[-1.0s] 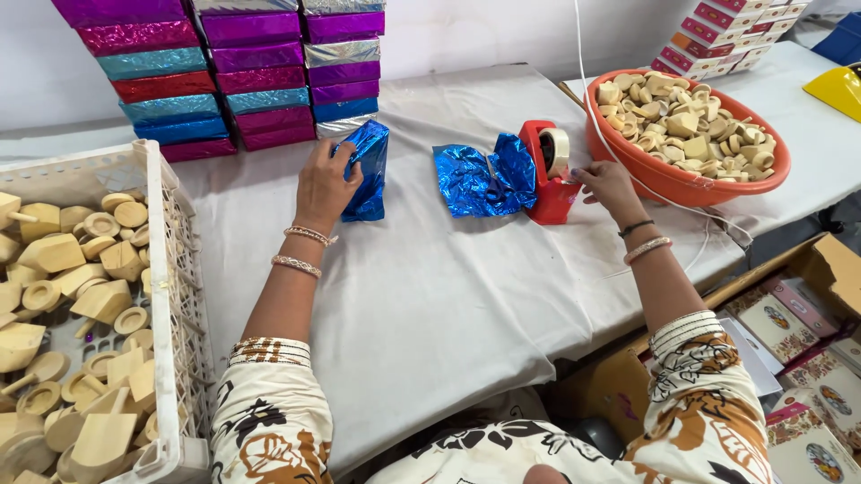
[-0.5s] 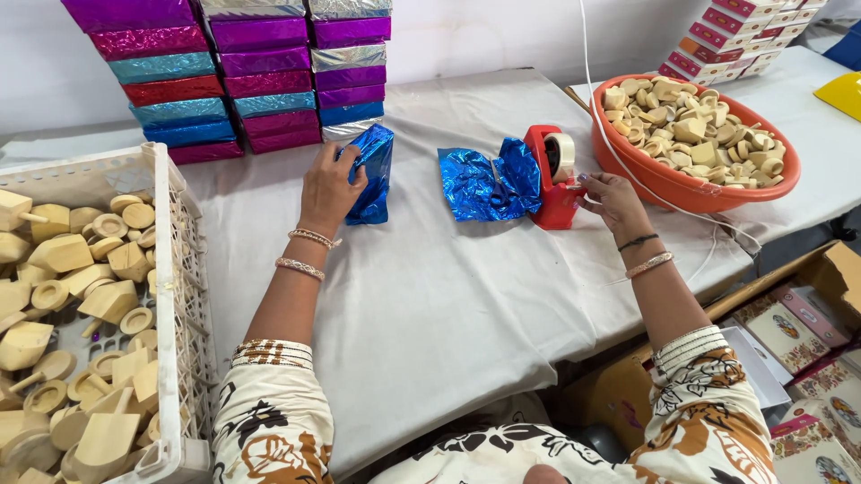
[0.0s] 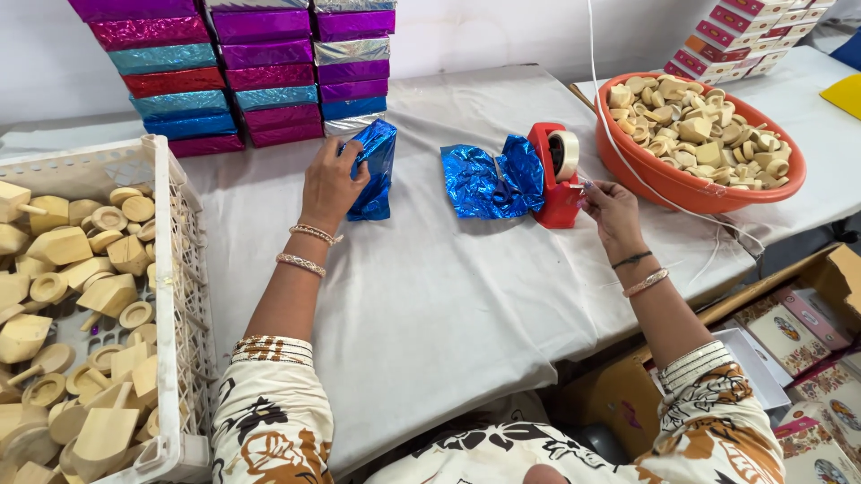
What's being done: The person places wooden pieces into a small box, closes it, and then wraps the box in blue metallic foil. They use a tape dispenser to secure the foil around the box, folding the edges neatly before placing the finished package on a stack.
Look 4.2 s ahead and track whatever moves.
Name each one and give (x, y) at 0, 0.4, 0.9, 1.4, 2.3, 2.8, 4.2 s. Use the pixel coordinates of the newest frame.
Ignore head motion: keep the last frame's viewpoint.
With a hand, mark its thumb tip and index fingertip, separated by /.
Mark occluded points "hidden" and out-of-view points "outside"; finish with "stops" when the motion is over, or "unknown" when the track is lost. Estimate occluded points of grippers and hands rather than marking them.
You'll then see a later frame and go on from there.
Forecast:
box wrapped in blue foil: (373, 171) (374, 172) (373, 171) (373, 173) (373, 174) (369, 170) (367, 130)
strip of clear tape: (579, 186) (582, 187) (560, 223) (407, 146) (369, 134) (366, 129) hidden
left hand: (363, 163)/(359, 147) (364, 163)/(358, 149) (364, 163)/(357, 150) (363, 165)/(354, 154) (364, 165)/(357, 138) (361, 164)/(356, 136) (352, 167)/(318, 151)
right hand: (590, 184)/(589, 186) (590, 195)/(591, 199) (564, 222)/(564, 221) (408, 150)/(410, 151) (366, 144)/(375, 119) (372, 129)/(381, 118) (388, 147)/(403, 119)

